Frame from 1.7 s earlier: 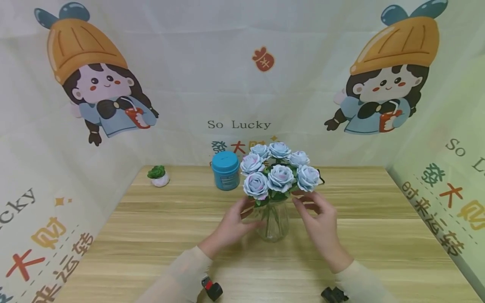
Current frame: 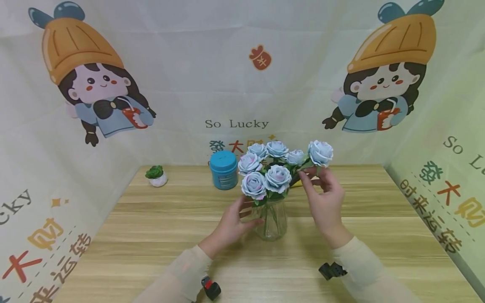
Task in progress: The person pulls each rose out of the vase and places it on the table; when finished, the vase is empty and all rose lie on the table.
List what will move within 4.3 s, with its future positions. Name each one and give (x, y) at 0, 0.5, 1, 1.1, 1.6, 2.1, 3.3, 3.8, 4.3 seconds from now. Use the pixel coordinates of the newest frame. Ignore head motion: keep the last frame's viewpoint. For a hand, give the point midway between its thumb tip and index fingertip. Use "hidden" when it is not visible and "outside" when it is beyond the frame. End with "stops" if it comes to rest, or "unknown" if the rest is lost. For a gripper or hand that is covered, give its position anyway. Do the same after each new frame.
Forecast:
pale blue rose: (321, 153) (333, 135) (364, 114) (370, 111) (383, 121) (381, 161) (384, 198) (384, 204) (384, 204)
right hand: (293, 171) (304, 157) (327, 139) (332, 137) (351, 152) (362, 184) (376, 212) stops

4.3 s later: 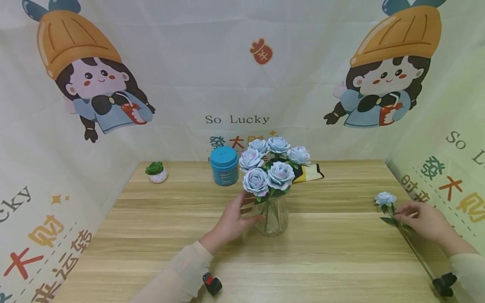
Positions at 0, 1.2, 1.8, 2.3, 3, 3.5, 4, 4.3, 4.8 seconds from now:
pale blue rose: (280, 175) (280, 175) (279, 170) (278, 163) (275, 159) (273, 159) (283, 151) (293, 143) (315, 122)
right hand: (378, 210) (285, 206) (269, 190) (267, 181) (266, 177) (265, 177) (270, 171) (277, 165) (293, 147)

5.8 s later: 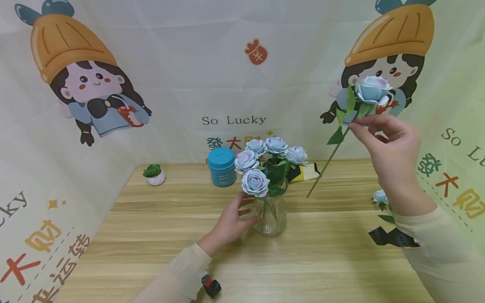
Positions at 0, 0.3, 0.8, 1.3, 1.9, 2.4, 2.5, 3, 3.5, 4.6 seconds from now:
pale blue rose: (373, 91) (367, 118) (365, 152) (359, 179) (355, 190) (353, 195) stops
right hand: (341, 126) (345, 146) (351, 174) (349, 195) (348, 205) (348, 208) (348, 208) (346, 202) (318, 189) (279, 174)

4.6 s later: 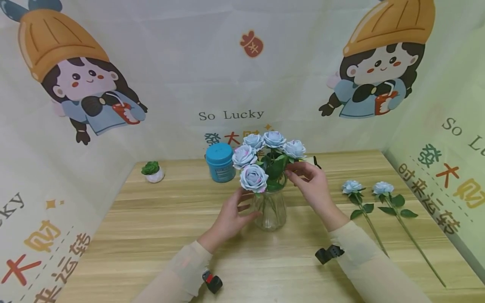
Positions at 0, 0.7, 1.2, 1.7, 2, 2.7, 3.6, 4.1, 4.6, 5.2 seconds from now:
pale blue rose: (295, 149) (297, 142) (306, 131) (314, 109) (320, 95) (358, 67) (342, 152) (337, 176) (331, 184) (330, 187)
right hand: (277, 169) (280, 162) (285, 152) (293, 137) (298, 126) (329, 107) (332, 172) (327, 193) (323, 198) (322, 201)

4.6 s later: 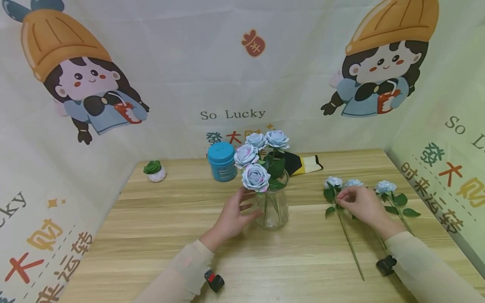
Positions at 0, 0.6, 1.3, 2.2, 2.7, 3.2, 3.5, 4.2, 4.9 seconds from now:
pale blue rose: (255, 177) (255, 177) (255, 177) (255, 177) (247, 169) (246, 171) (244, 168) (244, 150) (261, 133)
right hand: (325, 197) (324, 200) (308, 194) (257, 195) (254, 180) (251, 182) (249, 179) (251, 172) (262, 158)

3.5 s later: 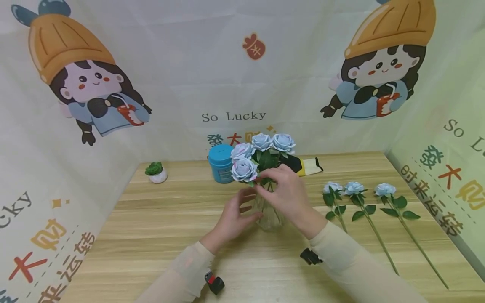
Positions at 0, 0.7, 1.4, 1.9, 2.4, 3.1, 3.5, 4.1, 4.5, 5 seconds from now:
pale blue rose: (244, 169) (244, 151) (261, 135) (277, 115) (299, 93) (327, 71) (327, 109) (323, 151) (315, 165) (306, 178)
right hand: (250, 181) (251, 173) (262, 160) (272, 145) (287, 128) (312, 114) (316, 142) (315, 173) (308, 183) (301, 193)

